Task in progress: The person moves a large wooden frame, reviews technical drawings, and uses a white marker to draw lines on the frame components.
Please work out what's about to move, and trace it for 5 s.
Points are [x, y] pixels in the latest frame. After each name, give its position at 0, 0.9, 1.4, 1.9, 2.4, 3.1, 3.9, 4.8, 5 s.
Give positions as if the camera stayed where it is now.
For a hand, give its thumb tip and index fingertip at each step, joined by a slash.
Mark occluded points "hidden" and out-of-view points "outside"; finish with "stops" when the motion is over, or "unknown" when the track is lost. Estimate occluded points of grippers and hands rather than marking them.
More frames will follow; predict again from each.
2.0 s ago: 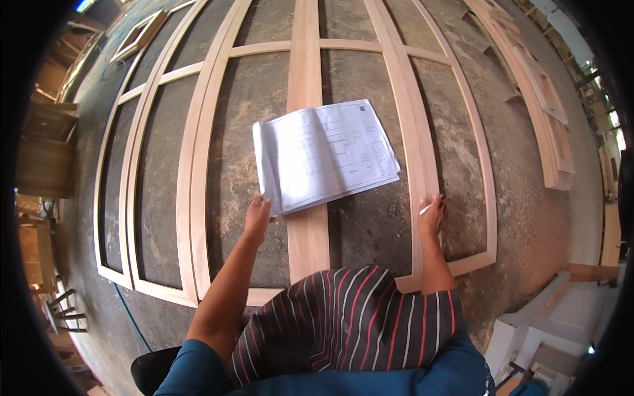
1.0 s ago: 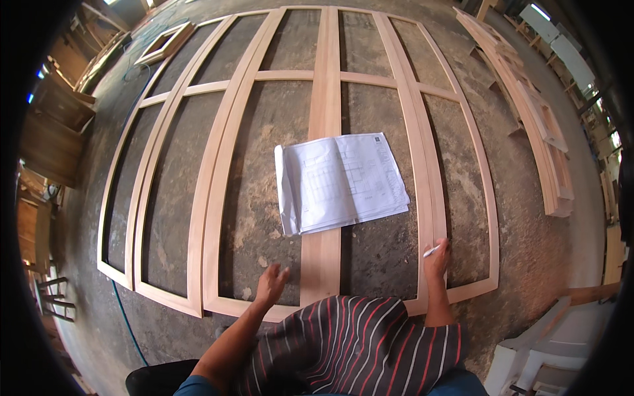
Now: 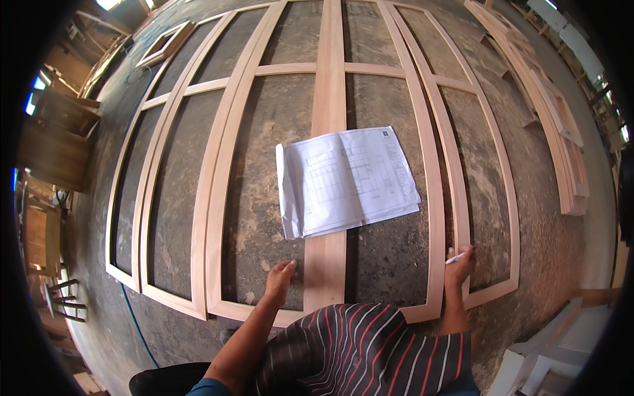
stapled technical drawings: [347, 182] [347, 182] [347, 182] [355, 187] [363, 187] [466, 236] [473, 237] stops
white marker: [456, 258] hidden hidden [385, 231] [411, 214] [387, 251] [360, 288] [362, 297] [385, 310]
long wooden frame with crossbar: [374, 69] [374, 70] [372, 73] [382, 72] [382, 72] [382, 72] [390, 74] [388, 70] [389, 63]
long wooden frame with crossbar: [286, 68] [286, 69] [286, 70] [294, 69] [294, 69] [290, 71] [253, 52] [282, 51] [280, 63]
left hand: [293, 262]/[295, 263] [333, 280]/[331, 280] [334, 304]/[327, 299] [311, 219]/[309, 220] [331, 227]/[330, 220] [331, 323]/[317, 312] [210, 323]/[206, 334] [283, 313]/[267, 327] [303, 307]/[288, 319]
right hand: [451, 252]/[460, 250] [348, 303]/[357, 299] [355, 306]/[364, 304] [377, 225]/[389, 224] [396, 206]/[402, 206] [460, 275]/[466, 279] [355, 284]/[367, 280] [346, 299]/[366, 291] [366, 309]/[391, 297]

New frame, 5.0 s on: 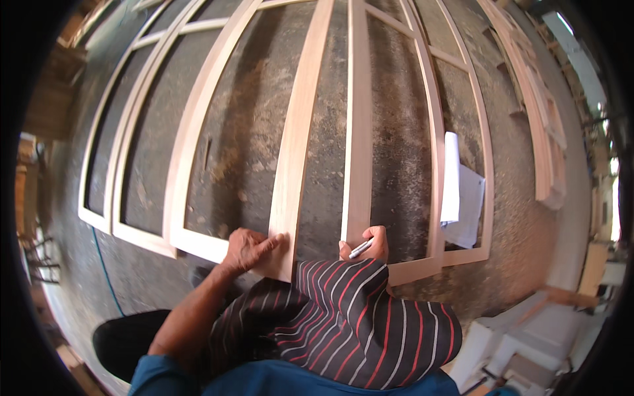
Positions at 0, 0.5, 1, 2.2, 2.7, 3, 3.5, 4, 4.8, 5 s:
white marker: [362, 247] [445, 254] [463, 255] [345, 231] [332, 231] [317, 228] [322, 235] [346, 239] [258, 214] [227, 231]
long wooden frame with crossbar: [388, 20] [395, 19] [399, 15] [381, 26] [379, 28] [376, 26] [377, 28] [383, 32] [377, 31] [377, 31]
long wooden frame with crossbar: [287, 2] [312, 134] [293, 17] [285, 12] [289, 13] [290, 10] [290, 13] [299, 17] [291, 17] [291, 17]
long wooden frame with crossbar: [203, 25] [203, 25] [203, 25] [203, 25] [203, 25] [203, 25] [203, 25] [203, 25] [184, 24] [184, 27]
left hand: [279, 238]/[261, 253] [295, 238]/[281, 248] [304, 242]/[295, 247] [286, 246]/[276, 248] [287, 245]/[280, 247] [290, 245]/[286, 246] [305, 203]/[292, 193] [328, 210]/[319, 206] [153, 228]/[150, 241] [160, 230]/[156, 245]
right hand: [343, 245]/[368, 234] [426, 251]/[433, 239] [448, 250]/[451, 240] [329, 227]/[352, 225] [318, 225]/[340, 223] [309, 224]/[329, 221] [312, 232]/[330, 224] [332, 240]/[352, 233] [249, 217]/[257, 204] [224, 231]/[230, 222]

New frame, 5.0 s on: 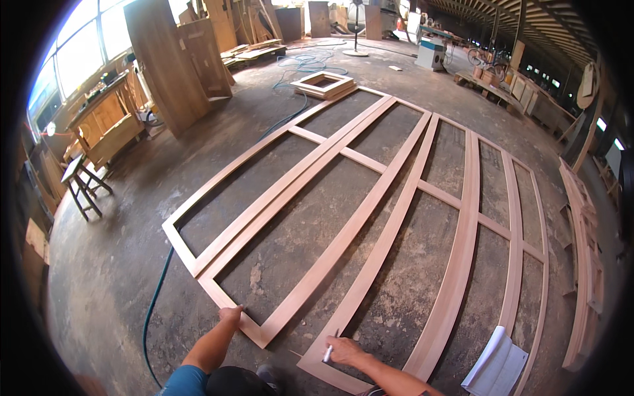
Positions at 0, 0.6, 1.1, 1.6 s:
white marker: [329, 351] [291, 306] [293, 318] [323, 331]
long wooden frame with crossbar: [364, 160] [384, 145] [382, 156] [356, 175]
left hand: [248, 306]/[232, 312] [180, 271]/[192, 279] [206, 292]/[216, 295] [223, 295]/[215, 293]
right hand: [327, 351]/[334, 346] [283, 298]/[271, 296] [283, 316]/[282, 316] [318, 328]/[324, 316]

